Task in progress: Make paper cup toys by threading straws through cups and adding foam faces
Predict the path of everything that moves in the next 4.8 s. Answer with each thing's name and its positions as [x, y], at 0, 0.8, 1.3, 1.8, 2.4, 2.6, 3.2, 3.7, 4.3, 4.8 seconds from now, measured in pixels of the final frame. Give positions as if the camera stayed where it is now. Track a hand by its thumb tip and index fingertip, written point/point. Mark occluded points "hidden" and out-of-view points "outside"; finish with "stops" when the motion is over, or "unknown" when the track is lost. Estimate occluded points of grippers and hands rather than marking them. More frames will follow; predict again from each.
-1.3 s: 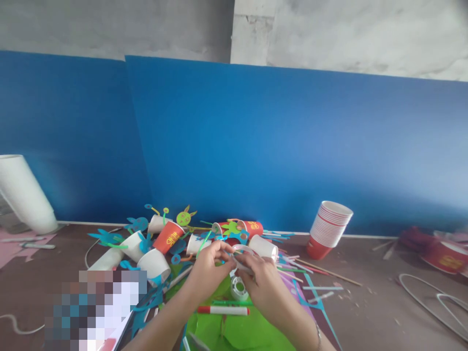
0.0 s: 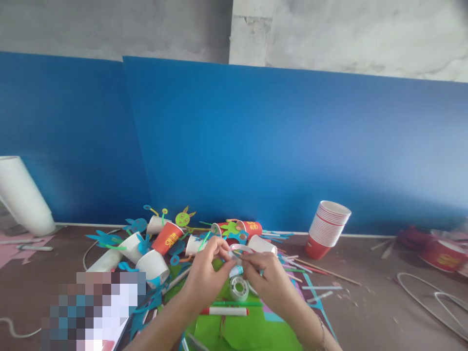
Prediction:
white tape roll: [242, 253] [259, 271] hidden hidden hidden hidden hidden hidden hidden hidden
red paper cup with straws: hidden [198, 290] [198, 290] [204, 289] [210, 288] [212, 287] [222, 288] [227, 289] [226, 303] [230, 289]
left hand: [234, 260]/[229, 254] [221, 248]/[220, 240] [224, 261]/[225, 247] unknown
right hand: [241, 260]/[239, 279] [263, 271]/[267, 283] [238, 259]/[238, 267] [238, 258]/[239, 264] [231, 256]/[232, 264] [231, 256]/[232, 264] [233, 257]/[241, 269] [235, 256]/[235, 259] [234, 266]/[230, 258] [247, 256]/[243, 258]

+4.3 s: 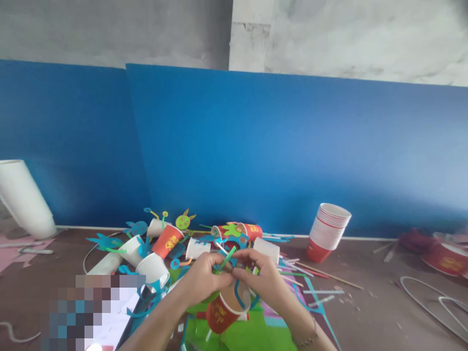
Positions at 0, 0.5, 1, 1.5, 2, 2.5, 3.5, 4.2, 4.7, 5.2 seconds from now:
red paper cup with straws: [226, 307] [230, 292] [231, 289] [232, 291] [233, 293] [233, 293] [234, 293] [235, 293] [236, 294] [223, 296]
left hand: [235, 278]/[237, 279] [228, 271]/[229, 273] [225, 269]/[227, 269] [225, 268]/[226, 271] [224, 272]/[228, 272] [224, 272]/[229, 271] [225, 273]/[229, 272] [224, 274]/[229, 272] [225, 269]/[227, 273] [227, 260]/[225, 264]
right hand: [234, 269]/[230, 261] [247, 259]/[242, 261] [236, 267]/[235, 279] [236, 269]/[234, 280] [238, 272]/[236, 281] [239, 272]/[232, 276] [240, 270]/[236, 281] [241, 274]/[234, 280] [239, 272]/[237, 282] [263, 250]/[267, 265]

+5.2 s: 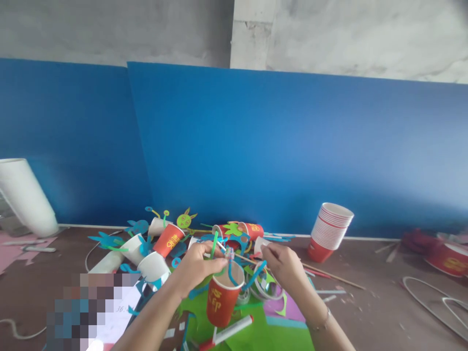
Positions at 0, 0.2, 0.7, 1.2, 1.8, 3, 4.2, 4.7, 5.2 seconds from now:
red paper cup with straws: [224, 295] [226, 296] [229, 296] [231, 310] [229, 299] [235, 308] [237, 308] [241, 315] [238, 310]
left hand: [228, 259]/[225, 263] [230, 262]/[226, 261] [231, 267]/[232, 269] [234, 267]/[234, 266] [238, 268]/[231, 267] [239, 273]/[243, 265] [242, 261]/[240, 266] [245, 263]/[241, 263] [241, 260]/[237, 266]
right hand: [264, 249]/[268, 264] [263, 256]/[257, 258] [255, 255]/[243, 241] [238, 287]/[226, 287] [253, 254]/[254, 255] [245, 259]/[248, 268] [244, 258]/[241, 264] [241, 256]/[243, 267] [240, 266]/[242, 269]

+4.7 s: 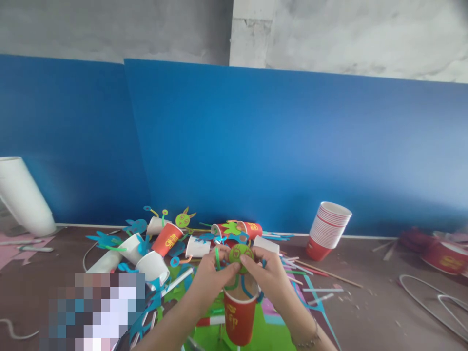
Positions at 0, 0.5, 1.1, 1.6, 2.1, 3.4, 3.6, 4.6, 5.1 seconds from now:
red paper cup with straws: [240, 314] [237, 310] [243, 304] [225, 307] [194, 278] [182, 299] [178, 293] stops
round green foam face: [241, 257] [236, 257] [235, 254] [230, 244] [204, 232] [206, 267] [205, 266] hidden hidden
white marker with red cap: [217, 320] [217, 320] [217, 320] [217, 320] [217, 320] [220, 295] [220, 293] [233, 300] [233, 300]
left hand: [244, 262]/[240, 263] [240, 259]/[236, 265] [239, 257]/[237, 257] [233, 250]/[232, 245] [204, 234]/[199, 234] [199, 255]/[200, 240] [205, 244]/[208, 236] [240, 272]/[237, 275] [238, 266]/[234, 269]
right hand: [240, 255]/[242, 266] [239, 265]/[241, 268] [238, 261]/[237, 252] [235, 256]/[231, 259] [236, 306]/[225, 309] [232, 322]/[224, 320] [237, 326]/[225, 325] [239, 275]/[242, 276] [266, 284]/[261, 286]

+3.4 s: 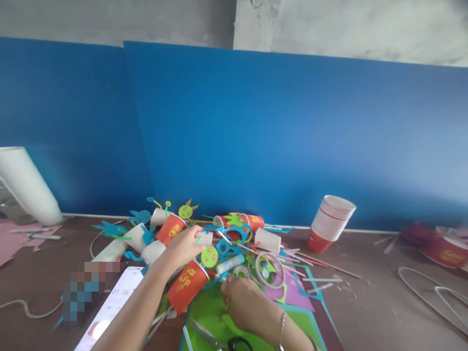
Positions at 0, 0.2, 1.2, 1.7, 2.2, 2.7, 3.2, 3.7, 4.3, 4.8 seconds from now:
white tape roll: [269, 270] [269, 270] [266, 267] [265, 266] [248, 241] [246, 240] [245, 242] [241, 243] [258, 259] [256, 275]
white marker with red cap: [223, 283] [223, 281] [236, 287] stops
small green foam piece: hidden hidden [244, 257] [238, 255] hidden hidden hidden hidden [227, 233] [239, 247]
left hand: [202, 245]/[203, 231] [208, 235]/[211, 227] [243, 262]/[239, 264] [240, 256]/[237, 259] [242, 253]/[243, 256] [239, 250]/[242, 254] [234, 249]/[236, 254] [232, 253]/[238, 261] [227, 232]/[219, 232] [237, 240]/[233, 244]
right hand: [234, 307]/[226, 305] [239, 311]/[227, 310] [241, 264]/[245, 265] [267, 274]/[262, 275] [249, 246]/[242, 247] [247, 250]/[241, 240] [244, 253]/[238, 256] [241, 252]/[241, 262] [263, 266]/[255, 264] [244, 247]/[245, 255]

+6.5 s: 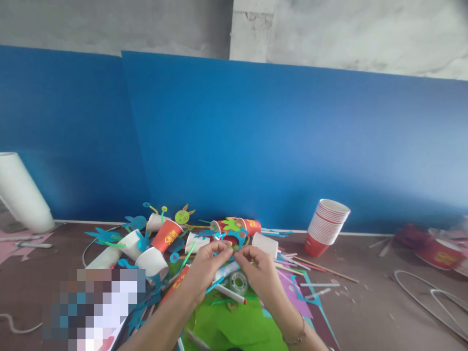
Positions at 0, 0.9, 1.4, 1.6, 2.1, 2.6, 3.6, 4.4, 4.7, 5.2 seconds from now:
red paper cup with straws: [175, 285] [175, 285] [175, 285] [175, 285] [175, 285] [175, 285] [184, 302] [199, 316] [200, 315] [208, 318]
round green foam face: hidden hidden hidden hidden hidden hidden [213, 270] [233, 279] [233, 278] [236, 276]
left hand: [235, 247]/[231, 257] [231, 252]/[225, 245] [231, 252]/[224, 241] [230, 255]/[226, 244] [234, 255]/[225, 241] [224, 258]/[227, 237] [197, 299]/[206, 243] [211, 325]/[218, 241] [213, 324]/[218, 243] [217, 329]/[222, 243]
right hand: [235, 252]/[235, 263] [235, 256]/[234, 267] [236, 259]/[235, 269] [237, 261]/[238, 272] [236, 260]/[236, 271] [253, 275]/[243, 270] [239, 253]/[242, 256] [237, 261]/[238, 261] [234, 263]/[236, 259] [234, 262]/[237, 248]

